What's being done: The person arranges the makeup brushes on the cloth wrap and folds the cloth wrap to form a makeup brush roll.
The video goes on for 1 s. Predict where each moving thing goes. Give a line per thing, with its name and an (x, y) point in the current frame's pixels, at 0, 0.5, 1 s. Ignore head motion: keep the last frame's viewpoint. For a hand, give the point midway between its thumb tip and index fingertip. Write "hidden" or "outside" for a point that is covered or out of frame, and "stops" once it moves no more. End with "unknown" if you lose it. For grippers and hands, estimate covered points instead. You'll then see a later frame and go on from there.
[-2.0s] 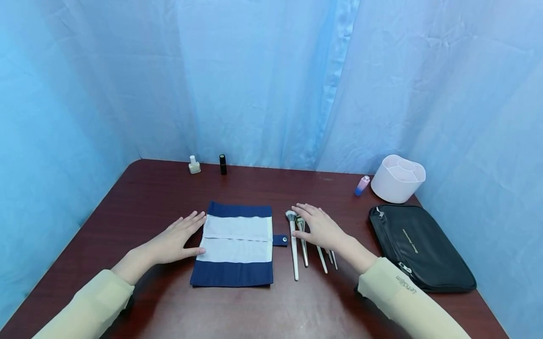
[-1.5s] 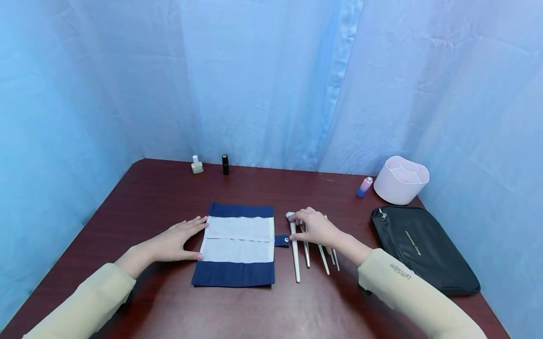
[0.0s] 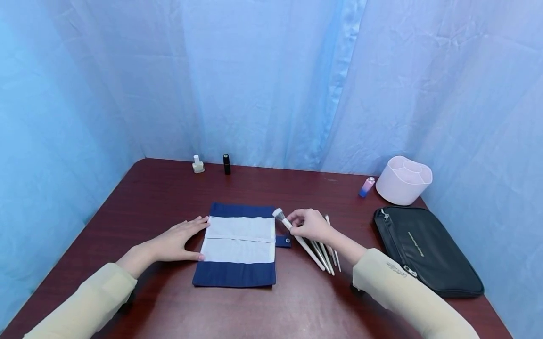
large white fluffy makeup brush: (300, 239) (295, 224) (265, 203)
right hand: (295, 225) (292, 206) (269, 186)

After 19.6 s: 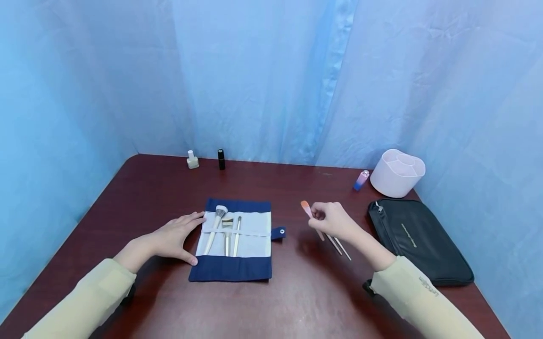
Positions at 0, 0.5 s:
small pink brush with orange bristles: (313, 220) (297, 199)
right hand: (314, 220) (300, 197)

